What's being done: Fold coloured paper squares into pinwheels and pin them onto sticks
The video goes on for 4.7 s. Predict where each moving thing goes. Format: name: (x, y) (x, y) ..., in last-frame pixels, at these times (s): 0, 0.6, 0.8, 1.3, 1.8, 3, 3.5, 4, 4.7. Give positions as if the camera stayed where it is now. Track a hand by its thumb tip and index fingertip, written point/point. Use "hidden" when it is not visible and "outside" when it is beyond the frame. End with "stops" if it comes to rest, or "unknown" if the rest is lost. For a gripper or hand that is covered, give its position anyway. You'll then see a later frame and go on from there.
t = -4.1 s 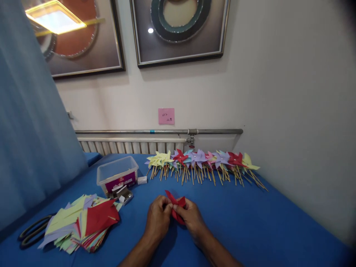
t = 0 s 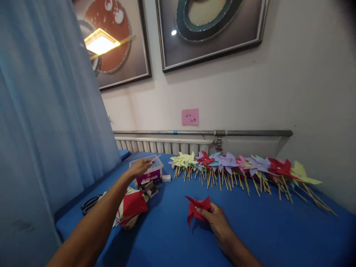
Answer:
red paper pinwheel: (197, 208) (203, 204) (203, 203) (206, 200) stops
thin wooden stick: hidden (183, 183) (186, 183) (188, 191) (195, 193) (196, 199) stops
right hand: (194, 206)/(196, 203) (200, 201)/(202, 200) (199, 201)/(201, 199) (202, 196)/(206, 195) (204, 195)/(205, 194) (202, 196)/(204, 196) stops

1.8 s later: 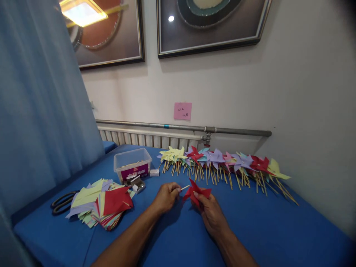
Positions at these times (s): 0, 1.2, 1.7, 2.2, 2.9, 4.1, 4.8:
thin wooden stick: (183, 188) (184, 195) stops
left hand: (180, 189)/(181, 194) (187, 195)/(184, 200) (187, 196)/(183, 200) (187, 196)/(184, 201) (187, 196)/(183, 200) (188, 195)/(183, 200) (190, 195)/(183, 201)

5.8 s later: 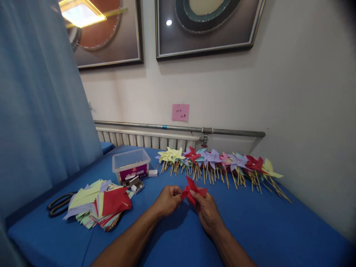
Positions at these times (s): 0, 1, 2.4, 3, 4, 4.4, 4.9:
red paper pinwheel: (192, 191) (201, 189) (201, 177) (195, 172) (173, 156) (166, 152) (165, 152)
thin wooden stick: (182, 194) (186, 194) (192, 189) (186, 187) (166, 167) (161, 161) hidden
left hand: (190, 193)/(181, 199) (179, 197)/(181, 200) (185, 198)/(187, 201) (180, 193)/(182, 197) unknown
right hand: (190, 190)/(192, 190) (198, 185)/(201, 186) (187, 190)/(189, 198) (184, 191)/(186, 200) (180, 196)/(181, 205) (180, 195)/(181, 204) (183, 192)/(184, 203)

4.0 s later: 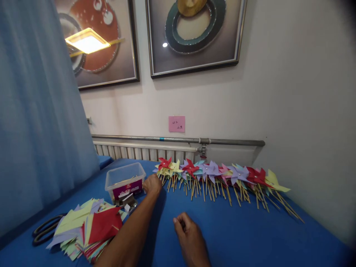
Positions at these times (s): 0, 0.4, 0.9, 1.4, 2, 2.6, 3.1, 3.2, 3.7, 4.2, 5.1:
red paper pinwheel: (169, 170) (162, 165) stops
thin wooden stick: (162, 181) (157, 175) hidden hidden hidden hidden hidden hidden hidden hidden hidden
red paper square: (105, 224) (105, 224) (105, 224) (105, 224) (105, 224) (108, 221) (100, 211) (105, 207) (180, 217) (182, 217) (183, 214)
right hand: (175, 217)/(176, 228) (175, 216)/(176, 227) (178, 212)/(179, 226) (175, 218)/(174, 213) (174, 219)/(173, 216) (174, 220)/(173, 218) (173, 220)/(172, 218) (170, 221)/(169, 219) (184, 204)/(177, 202) (183, 208)/(180, 206) (182, 209)/(183, 207)

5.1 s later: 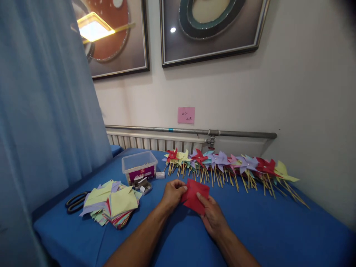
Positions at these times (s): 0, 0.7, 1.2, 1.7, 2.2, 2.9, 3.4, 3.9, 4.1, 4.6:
left hand: (189, 187)/(186, 188) (189, 194)/(194, 197) (191, 190)/(188, 193) (190, 191)/(185, 193) (192, 192)/(186, 194) (191, 196)/(185, 197) (191, 197)/(185, 198) unknown

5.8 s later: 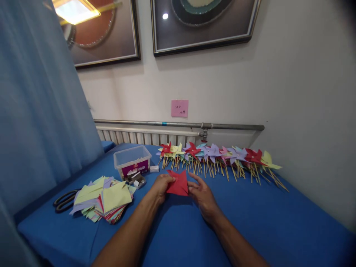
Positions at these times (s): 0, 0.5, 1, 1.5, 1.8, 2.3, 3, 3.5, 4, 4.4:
red paper square: (178, 183) (182, 186) (184, 188) (183, 189) (183, 189) (182, 187) (181, 183) (181, 184) (183, 184) (184, 185)
left hand: (178, 179)/(172, 181) (182, 183)/(177, 184) (184, 185)/(178, 185) (185, 182)/(179, 185) (185, 185)/(178, 185) unknown
right hand: (186, 185)/(188, 175) (186, 182)/(187, 186) (186, 182)/(188, 185) (186, 182)/(189, 180) (186, 183)/(188, 174) (185, 190)/(184, 178) (184, 184)/(185, 189) (184, 184)/(185, 190) (185, 181)/(185, 182) (183, 183)/(184, 182)

